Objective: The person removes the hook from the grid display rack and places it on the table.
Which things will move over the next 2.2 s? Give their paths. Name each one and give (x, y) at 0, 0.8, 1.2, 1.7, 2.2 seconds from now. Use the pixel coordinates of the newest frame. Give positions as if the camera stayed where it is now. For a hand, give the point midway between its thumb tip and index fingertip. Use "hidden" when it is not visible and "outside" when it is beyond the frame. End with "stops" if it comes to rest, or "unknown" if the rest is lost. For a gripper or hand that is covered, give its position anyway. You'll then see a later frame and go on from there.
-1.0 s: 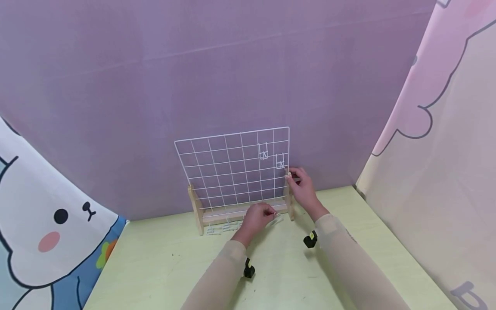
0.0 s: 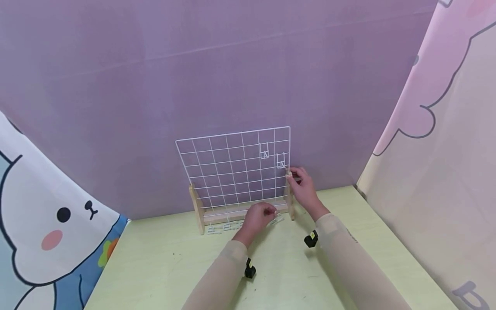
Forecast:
left hand: (275, 214) (273, 207) (271, 195) (266, 178) (263, 162)

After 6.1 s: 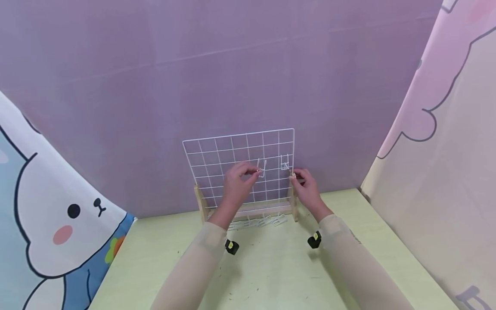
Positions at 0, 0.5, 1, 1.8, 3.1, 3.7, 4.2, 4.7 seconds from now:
white wire hook: (261, 170) (255, 180) (250, 188) (242, 202) (231, 224) (229, 229) (227, 234) (227, 234)
left hand: (258, 172) (251, 183) (245, 191) (235, 204) (226, 223) (224, 228) stops

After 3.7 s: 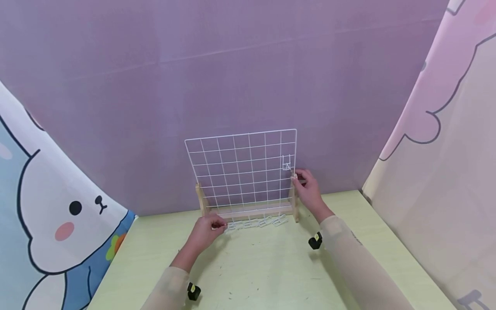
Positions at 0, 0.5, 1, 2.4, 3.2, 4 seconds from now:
left hand: (225, 228) (224, 231) (224, 231) (224, 231) (225, 227) (239, 215)

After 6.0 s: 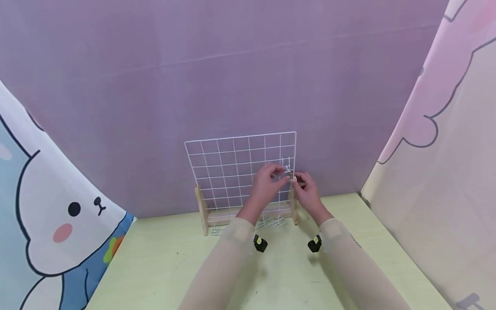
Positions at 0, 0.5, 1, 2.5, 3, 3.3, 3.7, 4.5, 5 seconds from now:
white wire hook: (286, 165) (287, 167) (288, 166) (287, 165) (277, 176) (273, 180) (265, 187) (255, 202) (250, 209)
left hand: (286, 174) (290, 171) (290, 171) (286, 165) (274, 176) (270, 179) (261, 187) (249, 202) (244, 210)

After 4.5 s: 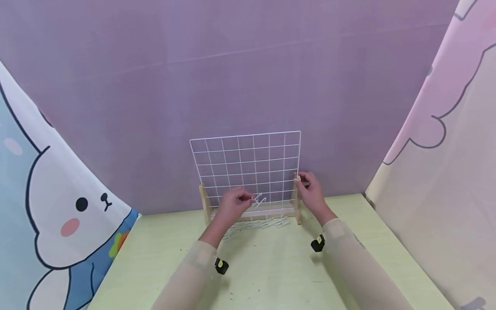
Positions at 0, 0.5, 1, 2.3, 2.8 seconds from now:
white wire hook: (258, 201) (253, 208) (250, 215) (248, 226) (247, 231)
left hand: (252, 200) (248, 208) (244, 215) (242, 225) (243, 227)

